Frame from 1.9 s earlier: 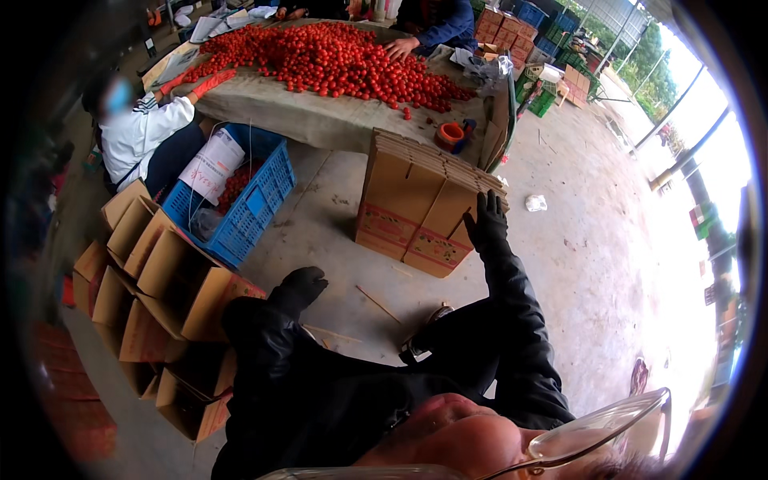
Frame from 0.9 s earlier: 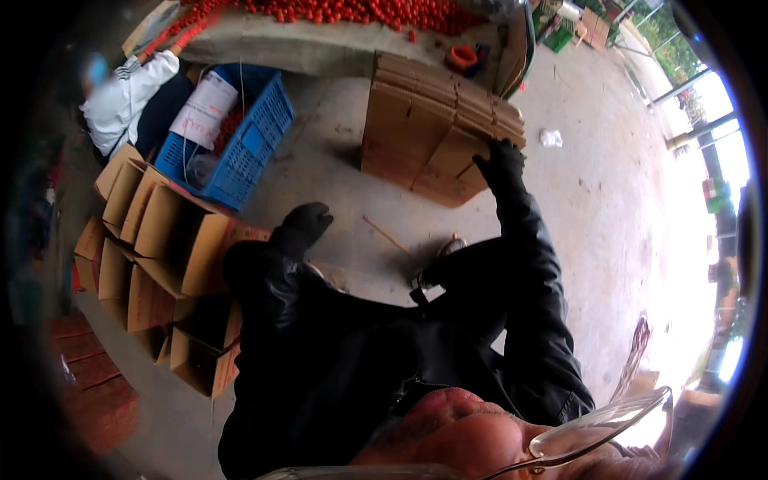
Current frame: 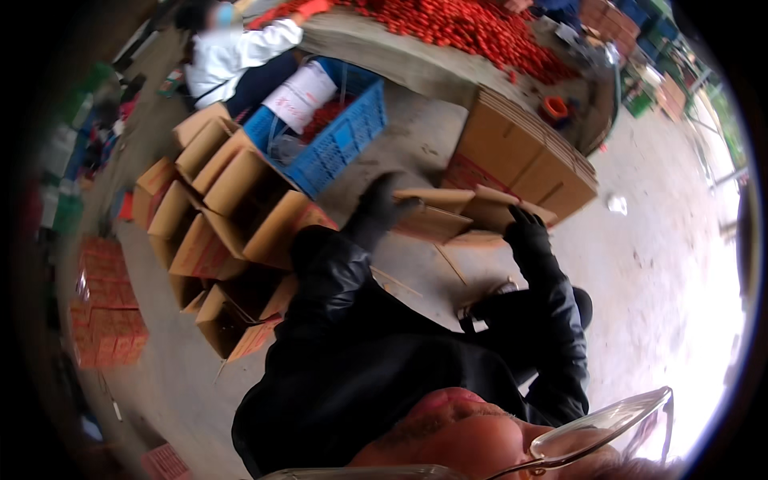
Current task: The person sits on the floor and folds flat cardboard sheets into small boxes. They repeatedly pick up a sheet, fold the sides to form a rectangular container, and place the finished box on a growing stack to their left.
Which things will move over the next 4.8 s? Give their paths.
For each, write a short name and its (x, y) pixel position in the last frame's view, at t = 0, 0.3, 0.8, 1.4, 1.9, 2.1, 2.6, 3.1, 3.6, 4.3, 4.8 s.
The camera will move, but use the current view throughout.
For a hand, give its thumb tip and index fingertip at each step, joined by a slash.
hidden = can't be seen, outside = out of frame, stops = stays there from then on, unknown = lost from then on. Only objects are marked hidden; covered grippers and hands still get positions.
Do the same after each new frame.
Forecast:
brown cardboard box with red print: (470, 216) (453, 214) (438, 214) (439, 223) (445, 228) (442, 226) (453, 234) (456, 233) (437, 217) (441, 221) (447, 220)
left hand: (410, 199)/(399, 174) (402, 199)/(395, 185) (395, 183)/(386, 175) (404, 190)/(392, 180) (409, 192)/(397, 184) (409, 193)/(398, 182) (419, 196)/(409, 188) (420, 200)/(415, 192) (424, 226)/(422, 207) (425, 225)/(424, 210) (432, 227)/(420, 207)
right hand: (507, 232)/(507, 223) (481, 232)/(495, 216) (452, 268)/(466, 247) (446, 260)/(460, 242) (419, 245)/(423, 227) (412, 257)/(413, 231) (425, 270)/(417, 244) (434, 181)/(425, 196) (431, 210)/(428, 207) (462, 231)/(477, 224) (450, 252)/(474, 228)

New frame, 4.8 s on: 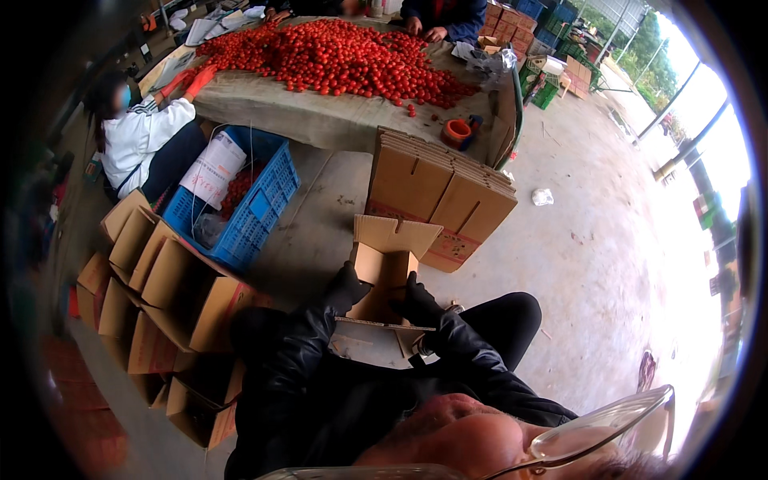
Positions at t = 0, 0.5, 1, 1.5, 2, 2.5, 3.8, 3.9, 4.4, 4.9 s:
left hand: (372, 285)/(356, 269) (374, 284)/(358, 266) (377, 285)/(362, 267) (376, 286)/(362, 265) (384, 305)/(371, 266) (363, 311)/(376, 285) (365, 279)/(360, 272) (366, 274)/(362, 270) (363, 279)/(361, 263) (363, 287)/(362, 266)
right hand: (394, 305)/(413, 277) (395, 306)/(408, 285) (399, 312)/(408, 283) (398, 310)/(406, 283) (407, 279)/(403, 287) (388, 300)/(399, 283) (397, 331)/(407, 295) (400, 330)/(405, 300) (402, 329)/(404, 307) (378, 323)/(383, 296)

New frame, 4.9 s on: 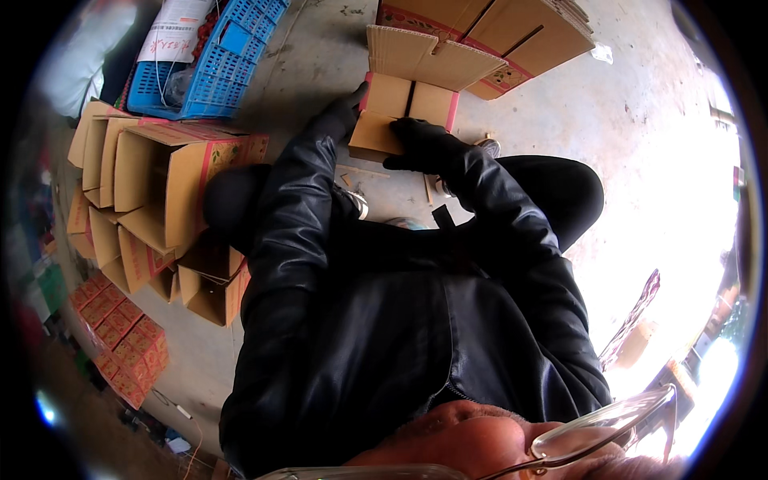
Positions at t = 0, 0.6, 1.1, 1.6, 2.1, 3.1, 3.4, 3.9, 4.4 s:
brown cardboard box with red print: (408, 110) (411, 113) (407, 117) (413, 112) (419, 105) (414, 112) (413, 131) (409, 144) (398, 145)
left hand: (369, 114)/(368, 88) (369, 86)/(377, 97) (382, 121)/(363, 90) (381, 123)/(364, 91) (387, 118)/(381, 110) (381, 117)/(372, 113) (380, 119)/(367, 117) (384, 119)/(379, 118) (368, 126)/(339, 118)
right hand: (388, 163)/(395, 127) (393, 142)/(411, 130) (401, 115)/(412, 116) (458, 61)/(452, 33) (438, 124)/(430, 78) (435, 98)/(450, 77) (437, 130)/(454, 114) (434, 143)/(444, 113) (429, 142)/(436, 111)

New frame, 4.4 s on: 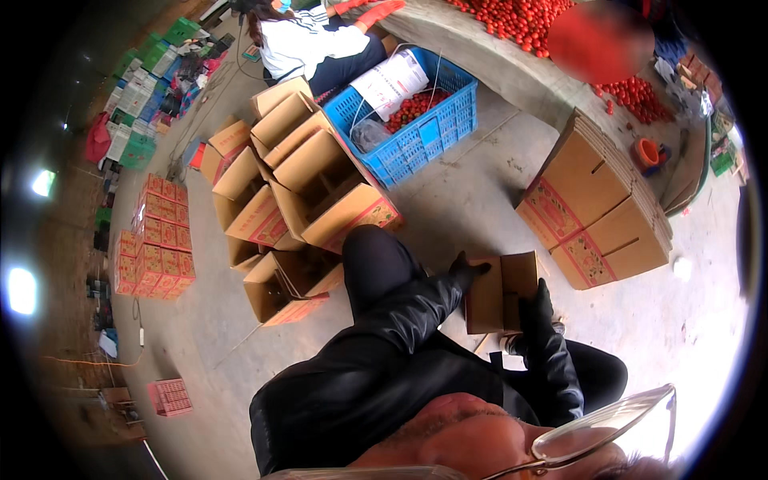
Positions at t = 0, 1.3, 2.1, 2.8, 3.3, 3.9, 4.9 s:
brown cardboard box with red print: (502, 293) (507, 295) (518, 286) (514, 284) (512, 298) (514, 303) (532, 242)
left hand: (489, 266)/(471, 247) (499, 264)/(488, 244) (495, 247)/(488, 239) (480, 269)/(474, 265) (475, 283)/(472, 283) (475, 293)/(473, 293) (480, 233)/(473, 228)
right hand: (525, 302)/(542, 281) (497, 306)/(524, 278) (556, 274)/(571, 271) (527, 294)/(532, 286) (507, 299)/(514, 294) (499, 310)/(506, 305) (609, 223)/(614, 207)

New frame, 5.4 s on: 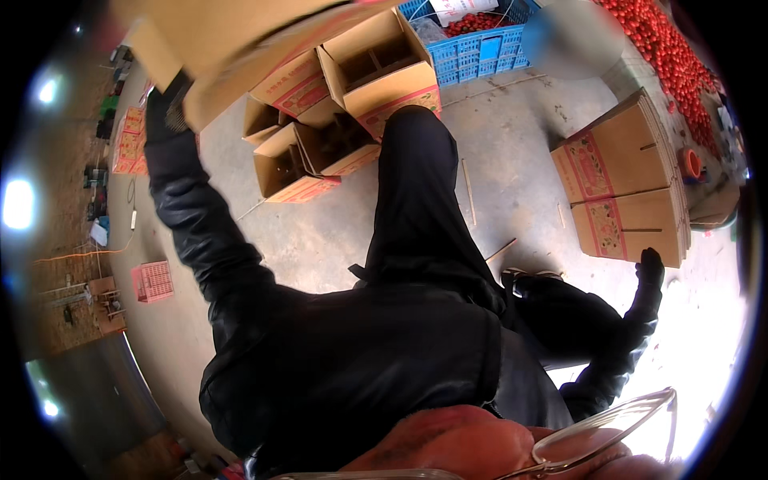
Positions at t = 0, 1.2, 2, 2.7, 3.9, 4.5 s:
brown cardboard box with red print: (246, 48) (302, 110) stops
brown cardboard box with red print: (614, 192) (614, 192) (614, 192) (624, 203) (578, 196) (580, 213)
left hand: (220, 106)/(221, 97) (220, 111)/(208, 114) (531, 139)/(529, 132) (533, 138)/(532, 129) (585, 123)/(575, 119) (586, 126)/(580, 121)
right hand: (639, 257)/(640, 253) (632, 260)/(627, 262) (672, 241)/(701, 231) (672, 245)/(687, 240) (623, 237)/(630, 231) (626, 238)/(626, 233)

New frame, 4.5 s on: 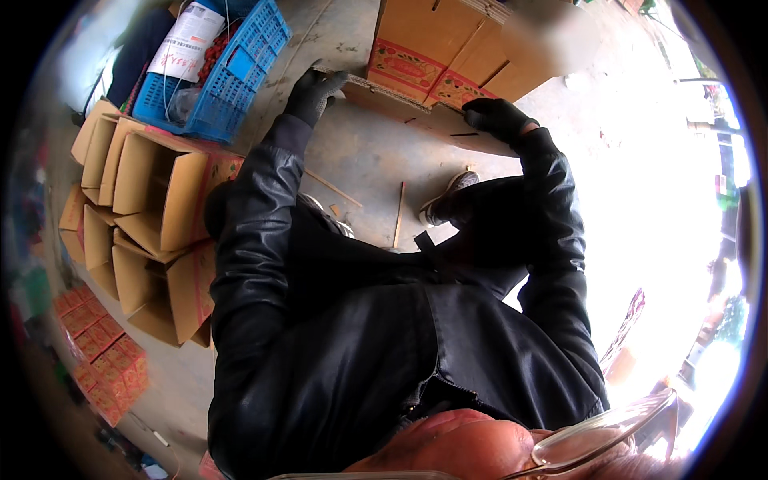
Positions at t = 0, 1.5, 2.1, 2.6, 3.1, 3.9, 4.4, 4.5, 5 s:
brown cardboard box with red print: (420, 114) (406, 124) (409, 122) (373, 132) (360, 138) (369, 144) (376, 141) (377, 141) (381, 151)
left hand: (342, 72)/(336, 70) (345, 113)/(340, 71) (350, 93)/(339, 64) (382, 90)/(375, 75) (393, 158)/(404, 111) (409, 155)/(413, 124) (397, 149)/(403, 129) (405, 152)/(414, 135) (347, 52)/(332, 35)
right hand: (465, 120)/(463, 111) (448, 91)/(446, 90) (411, 179)/(416, 156) (373, 156)/(374, 147) (353, 165)/(351, 160) (337, 174)/(340, 162) (373, 148)/(389, 130) (367, 161)/(380, 142) (375, 155)/(391, 153)

